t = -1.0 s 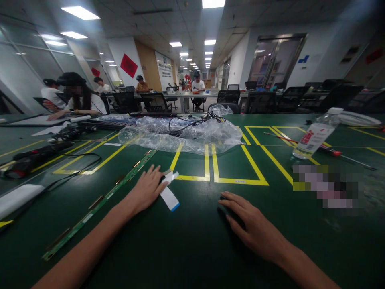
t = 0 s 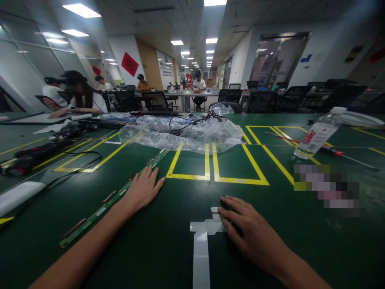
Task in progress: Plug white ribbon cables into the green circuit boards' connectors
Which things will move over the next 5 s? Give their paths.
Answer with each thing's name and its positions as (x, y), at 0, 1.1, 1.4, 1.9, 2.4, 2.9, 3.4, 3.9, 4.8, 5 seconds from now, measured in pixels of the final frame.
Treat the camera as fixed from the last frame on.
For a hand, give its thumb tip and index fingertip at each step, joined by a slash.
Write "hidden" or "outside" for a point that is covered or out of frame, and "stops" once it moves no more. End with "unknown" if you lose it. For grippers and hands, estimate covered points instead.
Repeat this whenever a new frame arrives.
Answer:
long green circuit board: (123, 190) (192, 198) (191, 198) (191, 198) (191, 198) (190, 197) (183, 200) (109, 188) (100, 191) (100, 191)
white ribbon cable with blue tip: (201, 243) (201, 241) (201, 242) (200, 241) (202, 241) (201, 240) (197, 245) (142, 176) (171, 195) (198, 228)
left hand: (163, 178)/(157, 169) (199, 230)/(217, 212) (198, 234)/(217, 213) (197, 232)/(215, 212) (198, 231)/(215, 211) (200, 229)/(214, 211) (203, 231)/(219, 211) (140, 173)/(138, 167) (172, 185)/(175, 172) (201, 214)/(211, 197)
right hand: (227, 223)/(217, 210) (232, 218)/(221, 213) (232, 217)/(219, 209) (230, 218)/(218, 206) (229, 221)/(217, 207) (230, 217)/(217, 207) (227, 221)/(213, 202) (230, 216)/(220, 200) (230, 213)/(220, 203) (228, 215)/(218, 200)

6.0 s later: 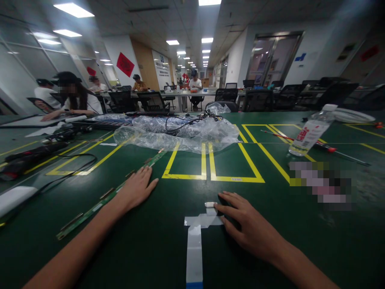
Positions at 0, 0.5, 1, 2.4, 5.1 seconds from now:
long green circuit board: (120, 188) (189, 195) (189, 195) (184, 195) (74, 193)
white ribbon cable with blue tip: (195, 234) (195, 238) (196, 237) (193, 240) (126, 169)
left hand: (157, 179)/(151, 169) (200, 230)/(215, 208) (196, 227)/(213, 208) (197, 225)/(212, 208) (121, 171)/(119, 167)

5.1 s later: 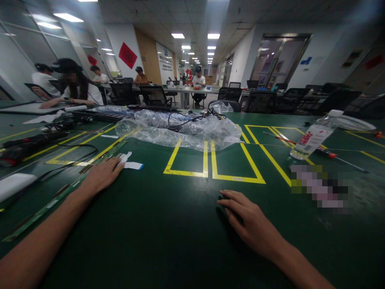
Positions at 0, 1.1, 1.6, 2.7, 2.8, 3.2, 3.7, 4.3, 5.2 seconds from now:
long green circuit board: (76, 183) (73, 182) (73, 182) (78, 179) (82, 179) (101, 178) (110, 175) (157, 171) (205, 190)
white ribbon cable with blue tip: (128, 163) (189, 240) (208, 234) (204, 233) (204, 233) (203, 232) (203, 232) (204, 232) (200, 233)
left hand: (122, 164)/(120, 160) (186, 274)/(200, 248) (217, 241)/(224, 230) (125, 166)/(116, 165) unknown

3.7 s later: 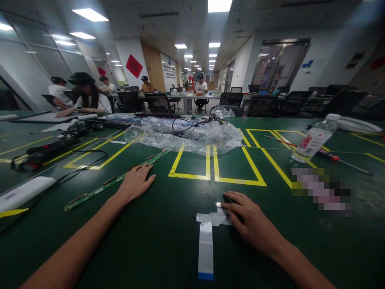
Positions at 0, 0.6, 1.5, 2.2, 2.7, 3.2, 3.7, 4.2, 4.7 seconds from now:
long green circuit board: (122, 177) (164, 172) (205, 190) (204, 189) stops
left hand: (155, 175)/(151, 166) (178, 190)/(182, 178) (209, 226)/(222, 206) (209, 224)/(222, 205) (212, 222)/(222, 204) stops

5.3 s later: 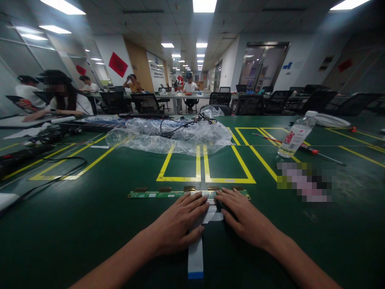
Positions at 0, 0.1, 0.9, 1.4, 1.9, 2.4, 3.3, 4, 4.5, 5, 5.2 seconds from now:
long green circuit board: (189, 193) (188, 193) (173, 206) (126, 195) (89, 195) (82, 192) (82, 192) (82, 192) (82, 192) (94, 190) (128, 183)
white ribbon cable with blue tip: (196, 236) (197, 237) (206, 233) (166, 187) (129, 175) (128, 175) (196, 240) stops
left hand: (203, 230)/(213, 205) (203, 231)/(213, 205) (203, 222)/(210, 198) (162, 182)/(162, 173) (123, 171)/(120, 168) (123, 171)/(111, 168) (199, 229)/(207, 203) (195, 233)/(210, 213) (149, 178)/(142, 169) (138, 174)/(132, 169) (160, 182)/(156, 171)
right hand: (223, 212)/(212, 197) (223, 211)/(212, 196) (221, 211)/(211, 198) (224, 207)/(215, 197) (225, 208)/(216, 198) (225, 209)/(216, 198) (220, 215)/(209, 202) (219, 215)/(209, 204) (222, 218)/(209, 208) (220, 225)/(204, 216) (220, 226)/(205, 216)

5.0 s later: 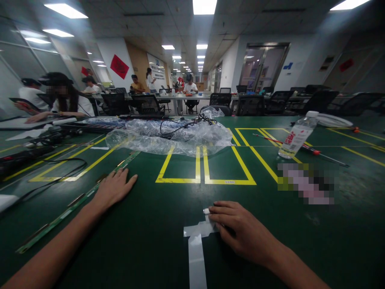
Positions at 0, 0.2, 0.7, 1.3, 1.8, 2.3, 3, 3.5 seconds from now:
long green circuit board: (91, 192) (126, 185) (183, 197) stops
white ribbon cable with blue tip: (196, 245) (196, 244) (191, 240) (189, 238) stops
left hand: (137, 175)/(131, 170) (159, 183)/(155, 172) (189, 230)/(205, 210) (188, 230)/(207, 211) (189, 227)/(207, 211) (190, 225)/(206, 208) stops
right hand: (220, 228)/(203, 219) (219, 228)/(204, 219) (217, 233)/(200, 214) (218, 227)/(205, 211) (219, 219)/(208, 210) (220, 220)/(207, 207) stops

